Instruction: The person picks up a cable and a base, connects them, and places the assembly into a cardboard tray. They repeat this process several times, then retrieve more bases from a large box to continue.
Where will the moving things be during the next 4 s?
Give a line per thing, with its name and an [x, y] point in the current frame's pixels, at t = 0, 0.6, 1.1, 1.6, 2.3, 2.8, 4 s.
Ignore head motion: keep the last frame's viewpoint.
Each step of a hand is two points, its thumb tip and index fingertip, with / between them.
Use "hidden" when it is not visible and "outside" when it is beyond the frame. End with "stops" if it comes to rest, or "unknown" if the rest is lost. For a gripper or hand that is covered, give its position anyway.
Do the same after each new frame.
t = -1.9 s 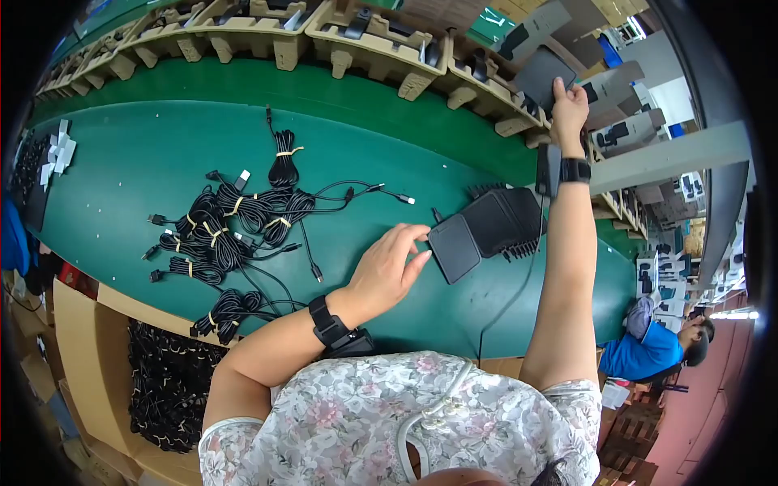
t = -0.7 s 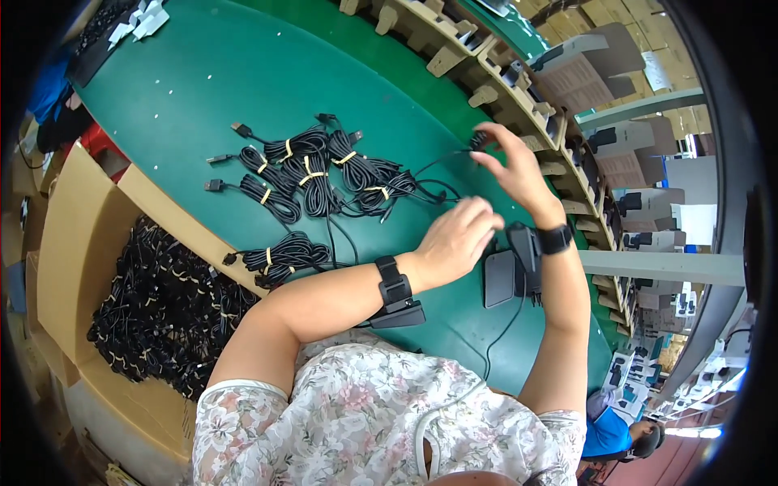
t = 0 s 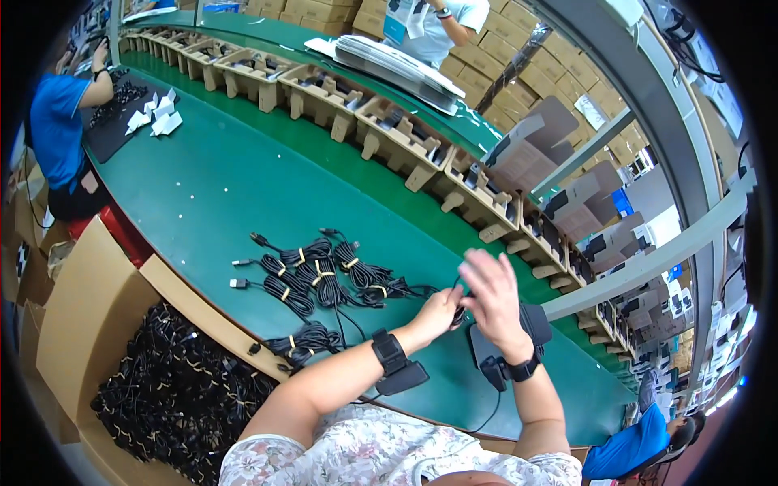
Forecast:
coiled black USB cable: [458, 316] [476, 329] [473, 315] [563, 218] hidden hidden hidden
left hand: [459, 291]/[468, 303] [483, 321]/[473, 321] [475, 317]/[468, 292] [447, 305]/[445, 285] [434, 303]/[435, 284] stops
right hand: [463, 296]/[464, 269] [486, 328]/[481, 318] [480, 323]/[474, 307] [569, 220]/[570, 217] [531, 207]/[535, 213] [535, 209]/[540, 209] [492, 334]/[481, 327]

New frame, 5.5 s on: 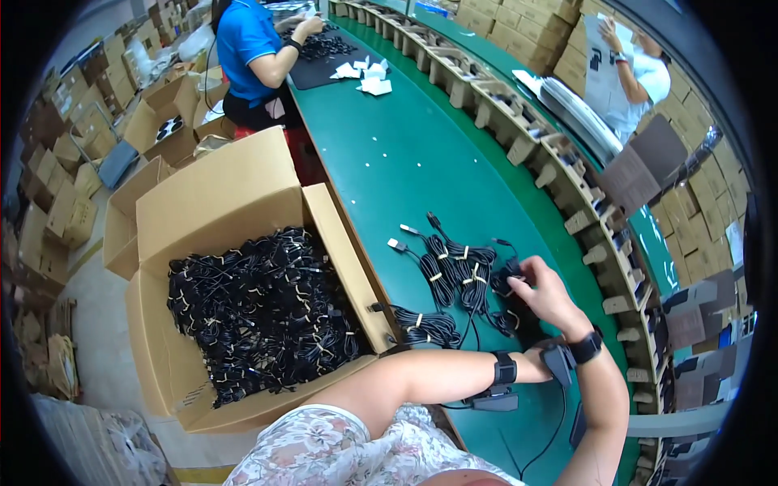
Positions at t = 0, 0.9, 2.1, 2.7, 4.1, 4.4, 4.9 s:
black square base: hidden hidden [593, 419] [593, 419] [572, 405] [595, 398] [666, 310]
coiled black USB cable: [511, 272] [613, 340] hidden hidden hidden hidden hidden
left hand: [553, 376]/[562, 371] [576, 349]/[579, 333] [559, 370]/[566, 363] [556, 369]/[561, 365] [551, 369]/[560, 366] stops
right hand: [512, 281]/[521, 271] [612, 353]/[620, 330] [659, 305]/[662, 315] [663, 321]/[662, 324] [549, 424]/[584, 402] [599, 413]/[608, 402] [673, 316]/[668, 319]

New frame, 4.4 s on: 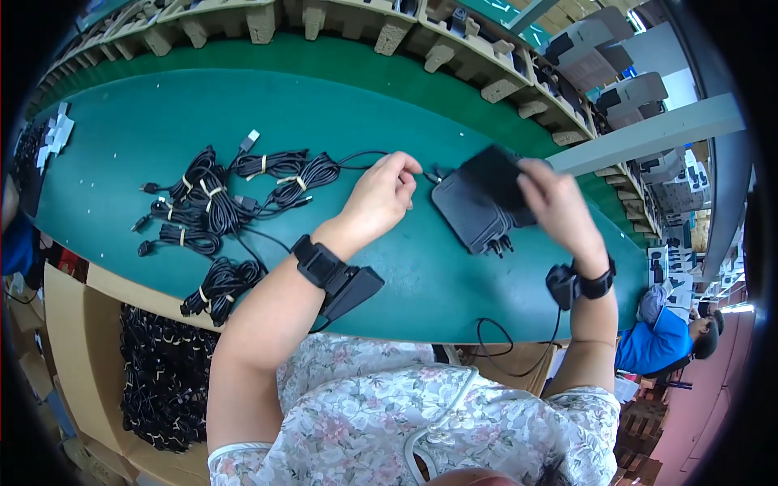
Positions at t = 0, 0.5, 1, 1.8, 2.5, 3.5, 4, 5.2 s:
black square base: [495, 179] [516, 32] [501, 39] hidden hidden hidden hidden hidden
coiled black USB cable: [269, 164] [269, 164] [269, 164] [285, 141] [422, 157] [501, 45] hidden hidden
left hand: [408, 185]/[414, 175] [409, 188]/[415, 180] [413, 186]/[417, 178] [433, 191]/[435, 178] [438, 161]/[440, 140] [425, 179]/[417, 153] [428, 173]/[421, 146] [414, 178]/[411, 157]
right hand: [516, 188]/[518, 168] [530, 34]/[527, 40] [521, 49]/[533, 40] [295, 155]/[293, 146] [448, 162]/[427, 139] [499, 33]/[501, 38] [501, 33]/[505, 39] [460, 193]/[471, 144]

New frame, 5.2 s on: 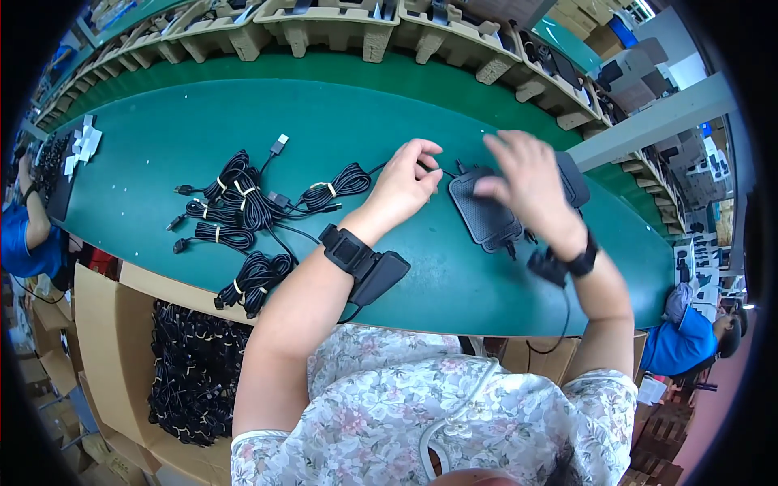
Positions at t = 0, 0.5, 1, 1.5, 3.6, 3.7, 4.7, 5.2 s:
black square base: [483, 209] [458, 205] [518, 59] [520, 24] hidden hidden hidden hidden
coiled black USB cable: [226, 177] [226, 177] [226, 177] [226, 177] [430, 167] [433, 169] [517, 30] hidden
left hand: [440, 174]/[436, 154] [450, 202]/[451, 172] [439, 166]/[429, 149] [438, 173]/[429, 152] [458, 154]/[457, 136] [463, 160]/[462, 140] [441, 182]/[451, 154] [440, 167]/[453, 150]
right hand: [485, 187]/[492, 139] [467, 239]/[454, 190] [544, 39]/[538, 30] outside [459, 136]/[451, 125] [460, 144]/[450, 129] [515, 30]/[527, 36] [499, 26]/[508, 30]

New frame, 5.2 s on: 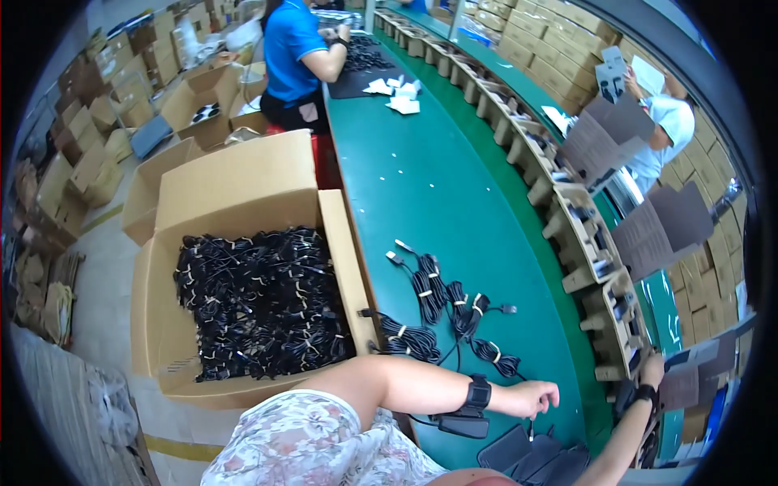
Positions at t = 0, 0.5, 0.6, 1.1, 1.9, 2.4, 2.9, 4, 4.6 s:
black square base: [538, 459] [538, 459] [538, 459] [538, 459] [544, 456] [541, 440] [665, 386] hidden hidden
coiled black USB cable: [496, 357] [496, 357] [496, 357] [496, 357] [496, 357] [496, 357] [496, 357] [495, 348] [582, 389]
left hand: [535, 406]/[552, 404] [537, 402]/[551, 401] [537, 403]/[550, 402] [537, 405]/[547, 404] [539, 411]/[547, 408] [533, 438]/[557, 425] [541, 424]/[547, 410] [532, 435]/[552, 425] [569, 383]/[572, 378]
right hand: [647, 351]/[649, 357] [652, 356]/[656, 359] [654, 360]/[658, 361] [653, 368]/[653, 366] [553, 467]/[579, 448] [549, 450]/[563, 438] [683, 389]/[686, 381] [500, 357]/[510, 347] [583, 393]/[590, 383]

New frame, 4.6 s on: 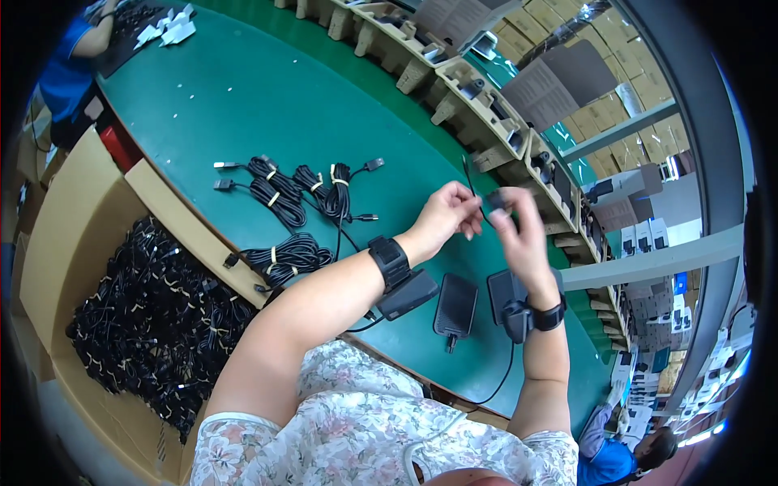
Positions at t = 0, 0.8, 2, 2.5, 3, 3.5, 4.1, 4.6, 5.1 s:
black square base: [456, 305] [456, 305] [456, 305] [456, 305] [456, 305] [484, 275] [541, 138] [538, 150] [533, 163]
coiled black USB cable: [496, 203] [546, 157] [542, 157] [549, 171] [559, 190] stops
left hand: [476, 202]/[476, 196] [461, 240]/[474, 218] [464, 249]/[467, 232] [458, 245]/[466, 233] [453, 227]/[460, 217] [443, 231]/[461, 222] [442, 235]/[457, 230] stops
right hand: [499, 206]/[501, 194] [551, 155]/[551, 151] [543, 162]/[545, 161] [541, 159]/[545, 156] [433, 318]/[450, 267] [490, 285]/[490, 266] [553, 144]/[546, 143] [546, 158]/[542, 175] [577, 190]/[579, 187]

